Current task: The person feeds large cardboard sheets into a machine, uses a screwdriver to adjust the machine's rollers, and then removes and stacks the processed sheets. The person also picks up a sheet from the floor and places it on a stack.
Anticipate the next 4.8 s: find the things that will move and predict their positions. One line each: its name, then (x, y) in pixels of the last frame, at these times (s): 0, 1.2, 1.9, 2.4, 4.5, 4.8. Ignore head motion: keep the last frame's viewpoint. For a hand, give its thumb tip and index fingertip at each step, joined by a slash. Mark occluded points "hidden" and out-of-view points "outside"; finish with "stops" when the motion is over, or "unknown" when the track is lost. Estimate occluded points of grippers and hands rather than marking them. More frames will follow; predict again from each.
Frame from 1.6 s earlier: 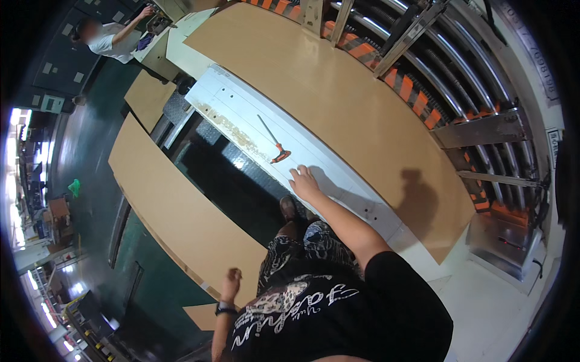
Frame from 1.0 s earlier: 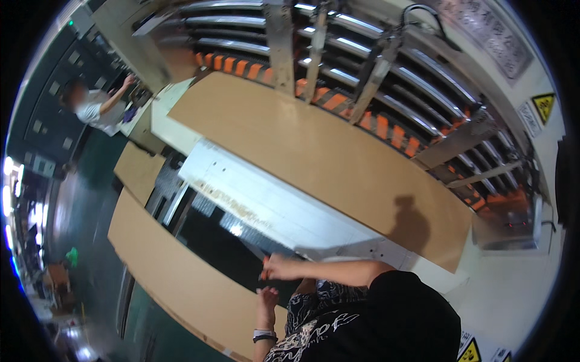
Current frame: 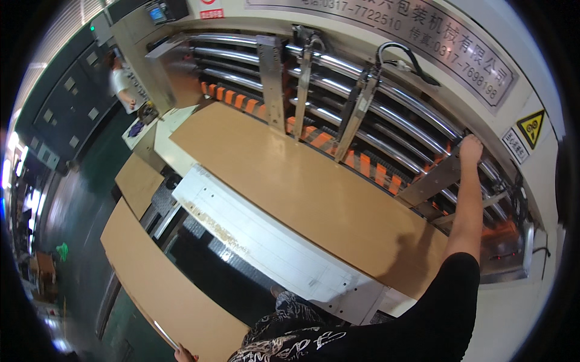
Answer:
orange T-handle screwdriver: (172, 343) (188, 351) (171, 282) (167, 281) (204, 321) (223, 328)
left hand: (178, 344)/(183, 348) (182, 344)/(184, 343) (173, 281)/(181, 291) (171, 282)/(178, 292) (205, 320)/(213, 321) (230, 328)/(236, 331)
right hand: (466, 137)/(469, 138) (459, 132)/(460, 132) (465, 145)/(469, 134) (469, 146)/(471, 132) (268, 235)/(262, 238) (252, 252)/(256, 252)

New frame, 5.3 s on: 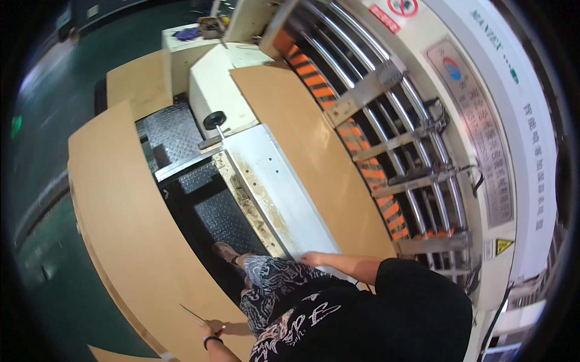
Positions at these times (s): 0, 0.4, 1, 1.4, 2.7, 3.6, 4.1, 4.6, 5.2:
orange T-handle screwdriver: (199, 319) (164, 256) (248, 206) (391, 199) (342, 285) (204, 290) (114, 269) (146, 288) (107, 191)
spray bottle with red nozzle: hidden hidden hidden (321, 352) (311, 325) (372, 331) (294, 147) (243, 71) (256, 45)
left hand: (212, 316)/(215, 320) (170, 256)/(175, 264) (251, 219)/(249, 221) (379, 205)/(377, 201) (337, 294)/(336, 291) (262, 261)/(257, 257) (125, 271)/(124, 274) (153, 290)/(152, 291) (116, 190)/(114, 193)
right hand: (296, 259)/(301, 259) (295, 262)/(296, 267) (301, 313)/(298, 318) (218, 339)/(215, 347) (310, 325)/(304, 327) (371, 328)/(372, 329) (310, 143)/(309, 146) (259, 55)/(257, 59) (263, 37)/(261, 40)

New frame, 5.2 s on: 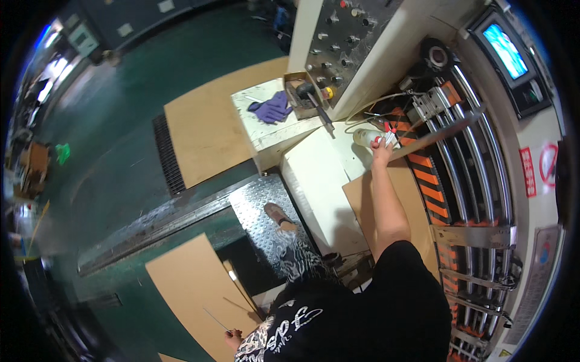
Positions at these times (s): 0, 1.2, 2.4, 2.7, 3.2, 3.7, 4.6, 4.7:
orange T-handle screwdriver: (225, 329) (191, 250) (184, 106) (185, 83) (240, 70) (284, 64) (362, 41) (365, 37)
spray bottle with red nozzle: (372, 138) (371, 122) hidden hidden hidden hidden hidden hidden
left hand: (233, 327)/(232, 330) (200, 254)/(201, 256) (186, 110)/(186, 111) (176, 91)/(178, 94) (209, 54)/(208, 56) outside/(292, 2) (356, 10)/(354, 11) (343, 8)/(341, 8)
right hand: (383, 136)/(381, 136) (372, 148)/(370, 150) (178, 125)/(186, 114) (189, 87)/(189, 86) (253, 71)/(255, 74) (288, 62)/(282, 66) (363, 40)/(361, 40) (367, 36)/(365, 37)

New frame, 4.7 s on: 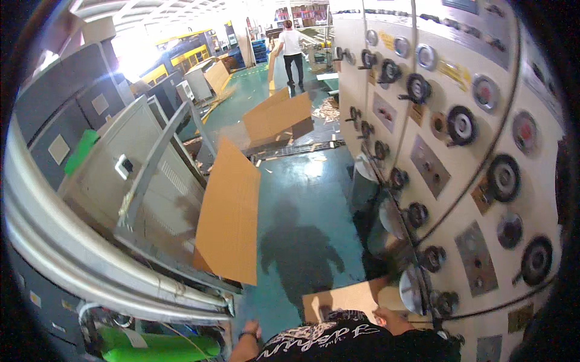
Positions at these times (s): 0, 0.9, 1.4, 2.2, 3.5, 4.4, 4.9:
orange T-handle screwdriver: (376, 313) (326, 163) (307, 120) hidden hidden hidden hidden
creased, slotted cardboard sheet: (276, 116) (276, 116) (276, 116) (276, 116) (286, 106) (298, 124) (303, 137)
left hand: (258, 313)/(256, 315) (254, 152)/(254, 155) (264, 153)/(264, 157) (266, 106)/(265, 109) (271, 98)/(272, 98) (292, 103)/(293, 105) (302, 112)/(300, 113)
right hand: (372, 306)/(375, 313) (340, 183)/(341, 187) (306, 120)/(308, 123) (298, 108)/(300, 113) (279, 101)/(277, 105) (293, 114)/(291, 116) (299, 125)/(297, 126)

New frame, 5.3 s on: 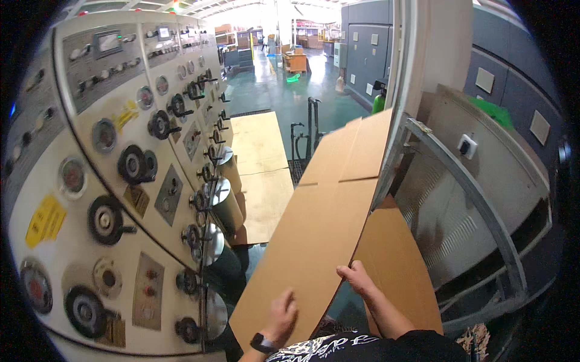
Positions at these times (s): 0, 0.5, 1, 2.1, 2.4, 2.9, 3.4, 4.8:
creased, slotted cardboard sheet: (313, 235) (298, 131) (304, 83) (293, 55) (281, 54) (247, 53) (230, 63) (172, 57)
left hand: (294, 306)/(290, 294) (229, 223)/(221, 229) (246, 142)/(252, 147) (247, 86)/(251, 88) (244, 75)/(245, 77) (228, 63)/(227, 63) (216, 67)/(215, 68) (177, 48)/(175, 47)
right hand: (337, 267)/(341, 274) (313, 151)/(312, 151) (314, 93)/(316, 92) (295, 68)/(303, 67) (294, 64)/(299, 65) (274, 56)/(274, 57) (254, 61)/(251, 62) (177, 49)/(176, 50)

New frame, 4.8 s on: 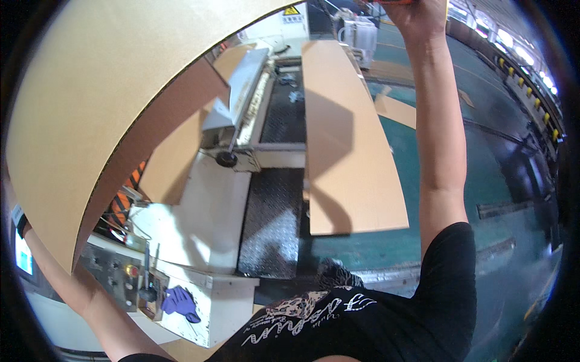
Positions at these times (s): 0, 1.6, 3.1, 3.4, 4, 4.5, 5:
orange T-handle screwdriver: (385, 3) hidden (260, 82) (259, 85) (231, 103) (228, 95) (229, 105)
creased, slotted cardboard sheet: (118, 81) (116, 22) (224, 149) (224, 149) (198, 120) (202, 106) (203, 111)
right hand: outside outside (259, 82)/(259, 85) (255, 86)/(256, 89) (230, 99)/(233, 103) (227, 92)/(229, 97) (228, 106)/(229, 109)

